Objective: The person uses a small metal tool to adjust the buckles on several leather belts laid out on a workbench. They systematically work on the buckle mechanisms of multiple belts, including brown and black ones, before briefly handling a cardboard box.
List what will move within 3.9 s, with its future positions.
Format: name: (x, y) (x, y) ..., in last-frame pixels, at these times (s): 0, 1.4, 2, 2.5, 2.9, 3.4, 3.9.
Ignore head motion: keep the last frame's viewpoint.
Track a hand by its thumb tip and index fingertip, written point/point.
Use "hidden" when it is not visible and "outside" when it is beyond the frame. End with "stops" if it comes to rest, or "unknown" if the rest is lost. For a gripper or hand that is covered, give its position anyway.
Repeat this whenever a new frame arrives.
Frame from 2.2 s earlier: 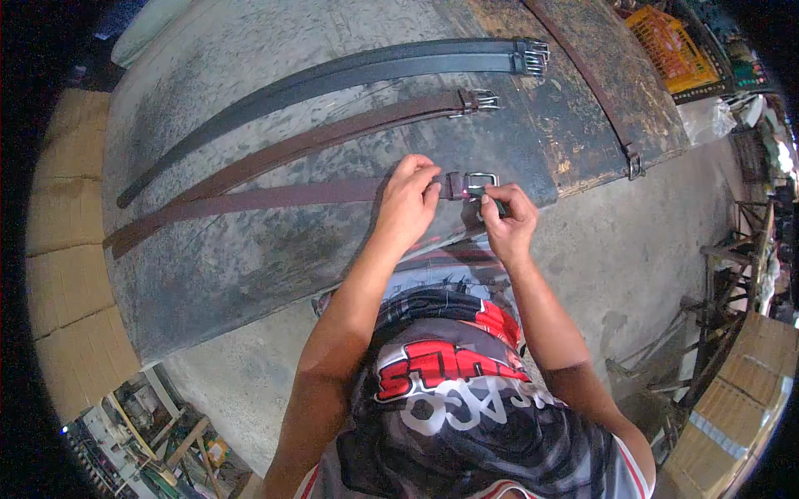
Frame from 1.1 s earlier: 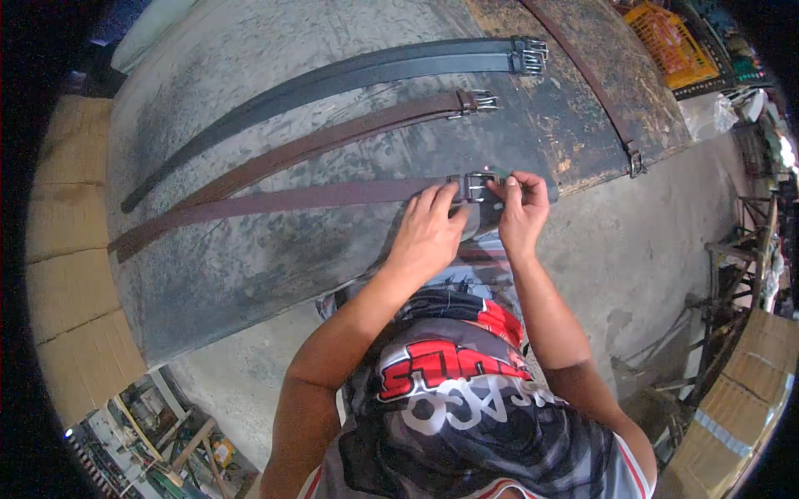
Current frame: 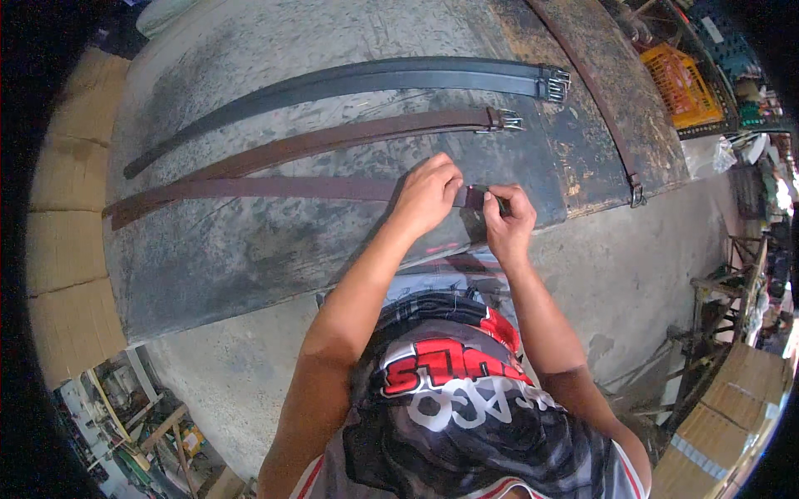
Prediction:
small green-handled tool: (492, 196) (510, 184) (488, 208) (487, 208) (501, 191) (527, 176) (530, 178)
left hand: (458, 182)/(455, 181) (462, 215)/(464, 205) (456, 200)/(454, 196) (456, 199)/(455, 195) (451, 193)/(452, 169) (459, 205)/(463, 183) (463, 219)/(458, 200)
right hand: (488, 195)/(493, 193) (520, 185)/(521, 181) (486, 207)/(491, 204) (484, 207)/(489, 204) (511, 193)/(512, 191) (536, 183)/(536, 180) (540, 188)/(542, 183)

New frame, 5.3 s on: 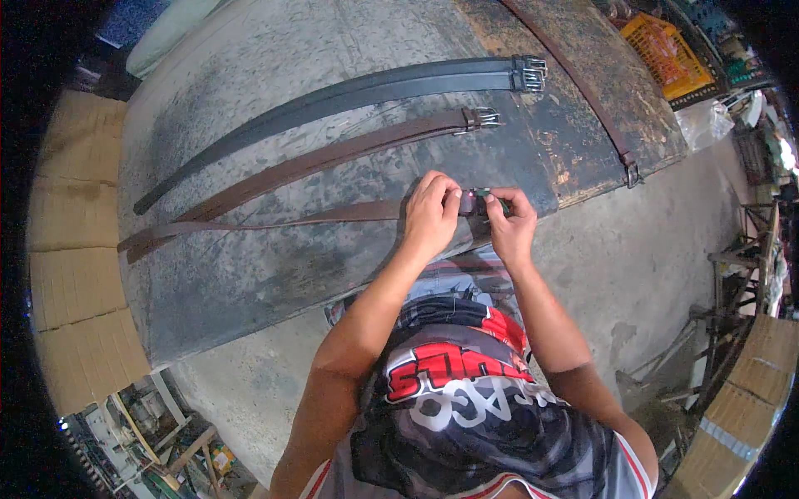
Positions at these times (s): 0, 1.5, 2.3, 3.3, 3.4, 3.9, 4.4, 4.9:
small green-handled tool: (489, 196) (480, 209) (475, 195) (484, 188) (494, 183) (501, 186) (490, 207) (493, 211)
left hand: (457, 193)/(452, 191) (434, 190)/(435, 185) (444, 186)/(439, 187) (440, 195)/(448, 175) (440, 215)/(454, 190) (455, 244)/(455, 218) (464, 214)/(463, 208) (464, 212)/(462, 208)
right hand: (490, 197)/(491, 195) (480, 211)/(483, 207) (475, 195)/(478, 192) (492, 187)/(494, 182) (505, 183)/(506, 181) (512, 189)/(514, 186) (495, 208)/(499, 206) (492, 212)/(495, 208)

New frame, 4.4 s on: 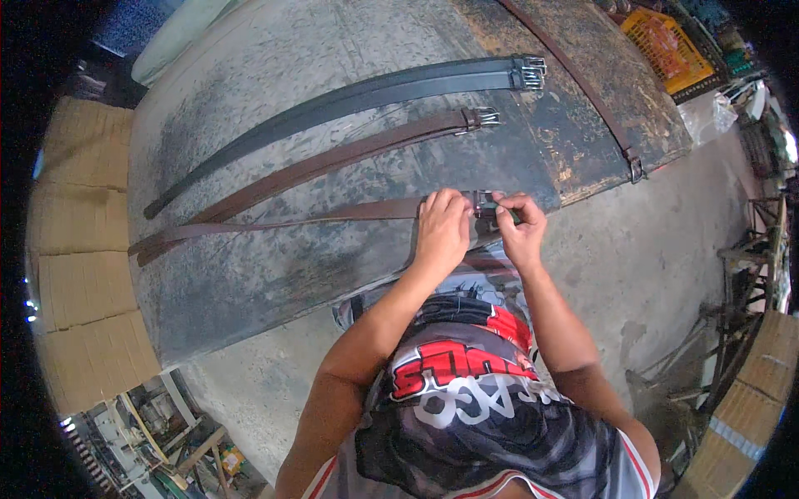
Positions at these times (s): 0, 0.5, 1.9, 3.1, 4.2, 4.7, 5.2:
brown leather belt: (340, 213) (341, 214) (329, 213) (292, 227) (337, 222) stops
brown leather belt: (322, 166) (322, 166) (322, 166) (322, 166) (323, 164) (325, 192) (329, 194)
small green-handled tool: (493, 206) (496, 210) (627, 250) (524, 177) (578, 319) (586, 313) (593, 205)
left hand: (467, 213)/(466, 207) (467, 211)/(464, 207) (433, 156)/(436, 140) (457, 213)/(457, 194) (450, 136)/(446, 113) (436, 190)/(437, 165) (453, 163)/(452, 152)
right hand: (498, 207)/(502, 204) (495, 211)/(498, 206) (619, 254)/(622, 258) (517, 186)/(519, 182) (573, 329)/(580, 325) (578, 314)/(586, 311) (600, 216)/(603, 209)

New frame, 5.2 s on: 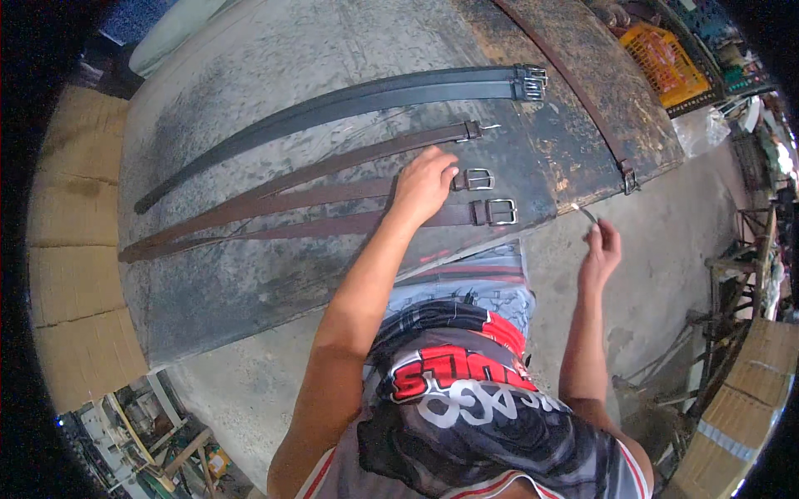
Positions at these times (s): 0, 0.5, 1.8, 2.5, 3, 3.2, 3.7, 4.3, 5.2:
small green-handled tool: (588, 216) (490, 175) (499, 162) (485, 186) (482, 187) (483, 187) (484, 186) (486, 183) (502, 169)
left hand: (454, 170)/(453, 159) (456, 172)/(454, 170) (458, 184)/(466, 167) (439, 182)/(443, 167) (440, 183)/(443, 167) (441, 183)/(444, 167) (440, 182)/(442, 167) (442, 184)/(446, 164) (454, 178)/(452, 170)
right hand: (594, 226)/(597, 220) (489, 171)/(494, 170) (510, 162)/(514, 160) (486, 185)/(492, 185) (485, 187)/(490, 186) (485, 187)/(490, 186) (486, 186)/(492, 186) (493, 181)/(497, 181) (513, 170)/(515, 169)

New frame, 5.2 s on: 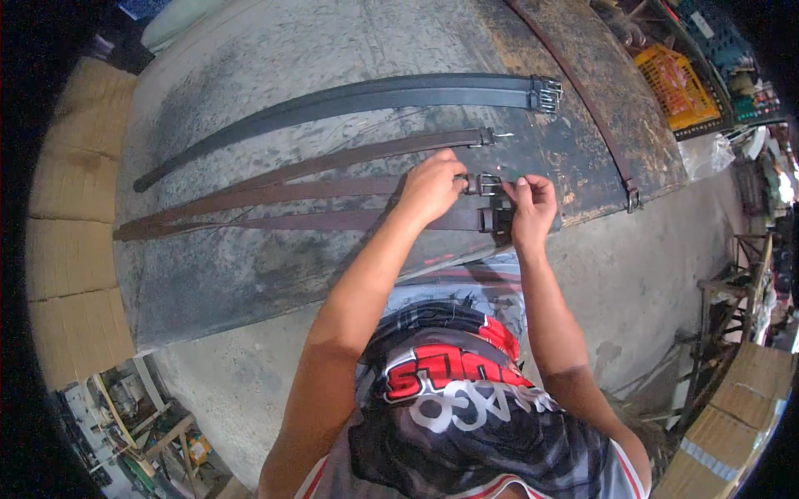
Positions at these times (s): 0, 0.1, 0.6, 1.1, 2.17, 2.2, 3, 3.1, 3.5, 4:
small green-handled tool: (511, 177) (509, 176) (481, 175) (478, 179) (496, 169) (496, 169) (480, 192) (481, 192) (481, 192) (496, 172)
left hand: (462, 182)/(461, 174) (463, 179)/(461, 174) (456, 172)/(452, 171) (456, 172)/(452, 171) (458, 196)/(457, 188) (460, 195)/(459, 189) (452, 184)/(450, 181) (452, 184)/(450, 181) (452, 183)/(449, 182) (454, 219)/(457, 210)
right hand: (521, 179)/(524, 178) (521, 179)/(524, 178) (485, 178)/(491, 177) (482, 182)/(487, 180) (505, 169)/(510, 169) (505, 169)/(510, 169) (482, 187)/(486, 187) (482, 187)/(486, 187) (481, 188)/(485, 187) (507, 171)/(509, 172)

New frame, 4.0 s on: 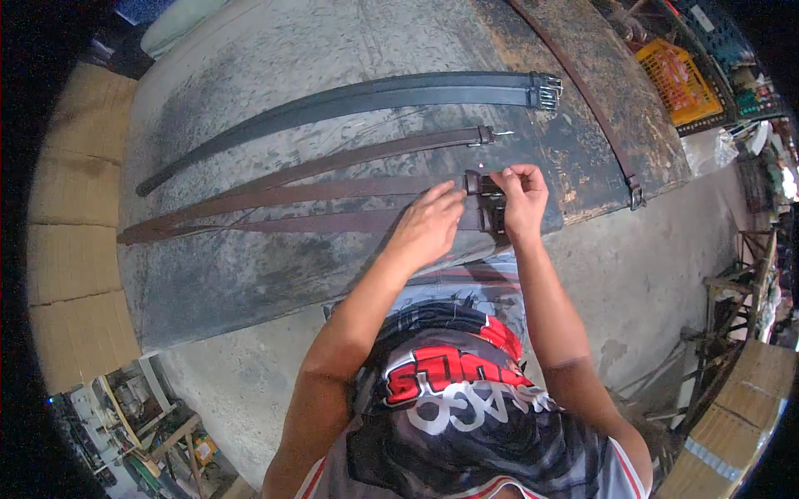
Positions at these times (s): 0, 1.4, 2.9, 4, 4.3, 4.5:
small green-handled tool: (496, 171) (625, 225) (490, 168) (494, 181) stops
left hand: (454, 218)/(457, 210) (463, 177)/(461, 173) (460, 171)/(455, 160) (467, 171)/(465, 169) stops
right hand: (506, 170)/(508, 170) (617, 238)/(625, 231) (500, 169)/(502, 168) (498, 176)/(500, 177) stops

